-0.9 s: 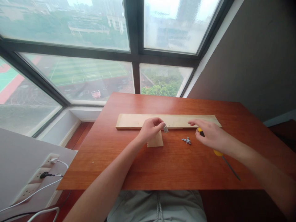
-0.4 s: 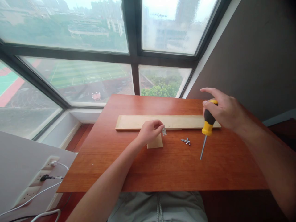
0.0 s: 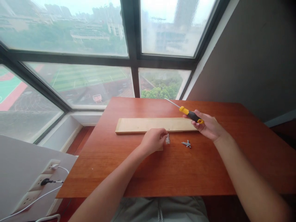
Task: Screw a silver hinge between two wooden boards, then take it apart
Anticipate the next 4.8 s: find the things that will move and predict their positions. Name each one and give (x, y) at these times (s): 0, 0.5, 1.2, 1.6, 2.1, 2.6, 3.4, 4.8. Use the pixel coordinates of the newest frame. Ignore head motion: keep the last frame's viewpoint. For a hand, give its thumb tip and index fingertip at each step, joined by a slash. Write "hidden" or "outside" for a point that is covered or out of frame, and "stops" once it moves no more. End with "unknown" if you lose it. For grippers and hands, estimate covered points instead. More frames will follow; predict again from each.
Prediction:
long wooden board: (166, 125) (169, 125) (135, 114) (127, 117) stops
small square wooden board: (158, 148) (158, 148) (158, 148) (158, 148) (154, 140) (131, 138) (113, 138) (112, 139)
silver hinge: (167, 139) (167, 140) (167, 140) (167, 140) (157, 137) (149, 134) hidden (125, 131)
yellow and black screwdriver: (185, 111) (194, 128) (193, 131) (192, 131) (192, 131) (192, 131) (191, 131) (183, 128)
left hand: (166, 136)/(167, 137) (159, 130)/(158, 122) (125, 120)/(123, 112) (115, 122)/(113, 113) (170, 154)/(176, 141) (151, 142)/(153, 129) (138, 138)/(140, 129) (141, 134)/(141, 126)
right hand: (195, 112)/(190, 113) (194, 132)/(192, 132) (192, 134)/(191, 135) (191, 134)/(190, 134) (191, 134)/(190, 134) (191, 134)/(189, 134) (191, 135)/(189, 134) (181, 129)/(181, 131)

